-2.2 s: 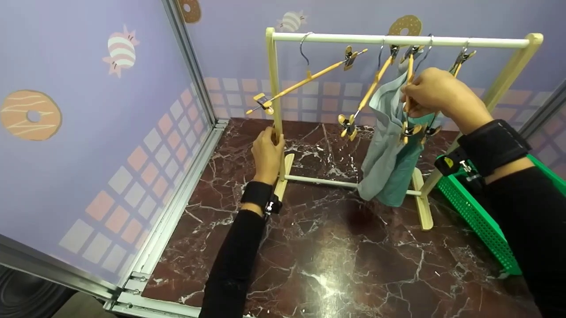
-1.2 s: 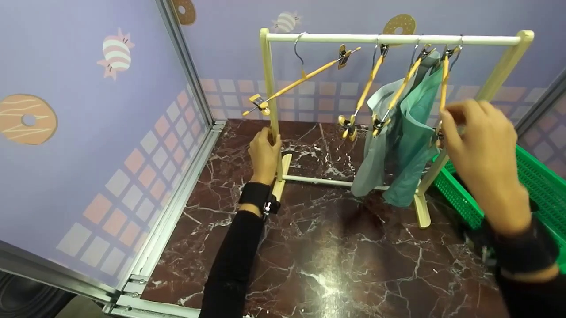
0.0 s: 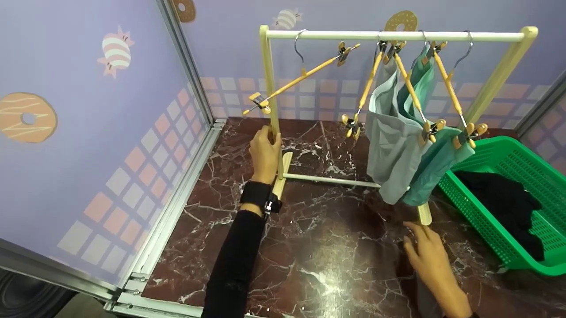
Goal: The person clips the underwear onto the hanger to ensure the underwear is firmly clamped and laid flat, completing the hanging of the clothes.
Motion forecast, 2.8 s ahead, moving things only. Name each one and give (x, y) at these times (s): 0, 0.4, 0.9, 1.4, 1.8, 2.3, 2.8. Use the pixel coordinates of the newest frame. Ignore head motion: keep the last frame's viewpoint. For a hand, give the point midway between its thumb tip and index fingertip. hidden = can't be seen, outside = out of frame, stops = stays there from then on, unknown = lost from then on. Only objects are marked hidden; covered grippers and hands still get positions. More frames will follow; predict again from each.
left hand: (274, 131) (279, 155) (326, 205) (365, 219) (389, 223) (430, 223) (474, 222)
right hand: (401, 225) (400, 235) (403, 242) (407, 245) (414, 252) (429, 256) (476, 251)

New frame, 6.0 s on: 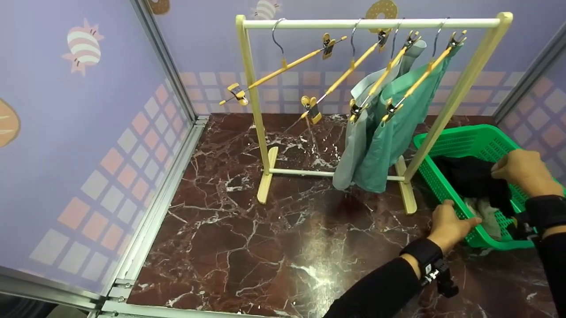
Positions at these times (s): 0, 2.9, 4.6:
black underwear: (476, 178) (320, 211) (323, 215)
left hand: (462, 204) (438, 222) (273, 187)
right hand: (494, 170) (345, 177) (349, 197)

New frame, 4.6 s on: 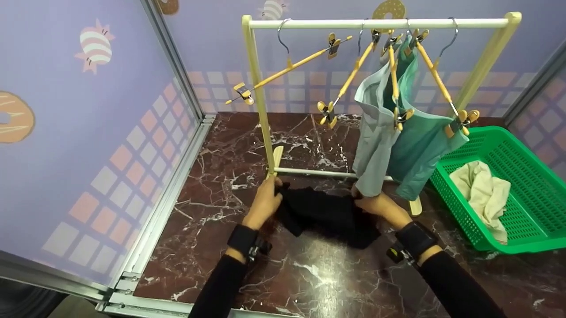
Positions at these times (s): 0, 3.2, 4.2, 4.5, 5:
black underwear: (327, 215) (342, 203) (328, 197) stops
left hand: (277, 185) (321, 209) (309, 216) stops

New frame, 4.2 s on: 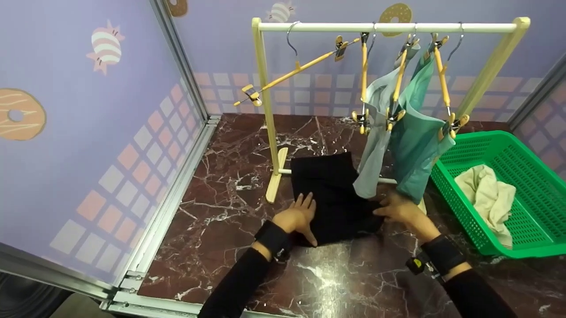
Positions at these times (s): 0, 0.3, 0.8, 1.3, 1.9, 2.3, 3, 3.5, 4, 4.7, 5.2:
wooden clip hanger: (364, 76) (364, 76) (364, 76) (364, 76) (364, 76) (363, 77) (361, 75) (364, 74) (341, 146) (299, 192) (288, 194)
left hand: (313, 218) (314, 218) (313, 218) (277, 157) (272, 117) (272, 122) stops
right hand: (369, 202) (363, 201) (376, 179) (353, 203) (349, 122) (351, 86) (347, 83) (349, 90) (332, 158) (295, 202) (284, 200)

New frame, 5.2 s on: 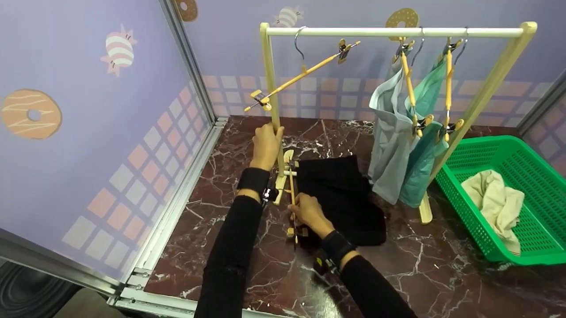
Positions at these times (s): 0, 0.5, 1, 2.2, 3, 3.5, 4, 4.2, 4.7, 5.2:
black underwear: (341, 201) (341, 201) (341, 201) (338, 197) (339, 197) (336, 191) stops
left hand: (279, 126) (279, 127) (279, 127) (286, 222) (288, 222) (293, 221) (292, 221) (291, 221) stops
right hand: (289, 202) (285, 202) (286, 201) (306, 239) (310, 226) (311, 213) (313, 214) (312, 216) (308, 214) (306, 215)

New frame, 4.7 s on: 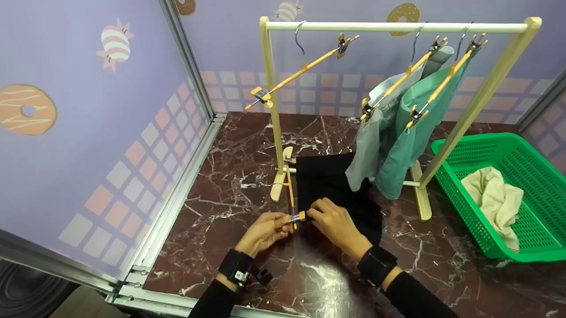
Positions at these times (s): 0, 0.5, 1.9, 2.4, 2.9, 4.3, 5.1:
black underwear: (336, 189) (336, 189) (336, 192) (336, 191) (336, 190) (322, 202) (321, 203)
left hand: (288, 216) (287, 217) (289, 218) (288, 220) (283, 205) (287, 173) (291, 165)
right hand: (307, 212) (305, 212) (306, 220) (302, 223) (304, 215) (307, 168) (306, 161)

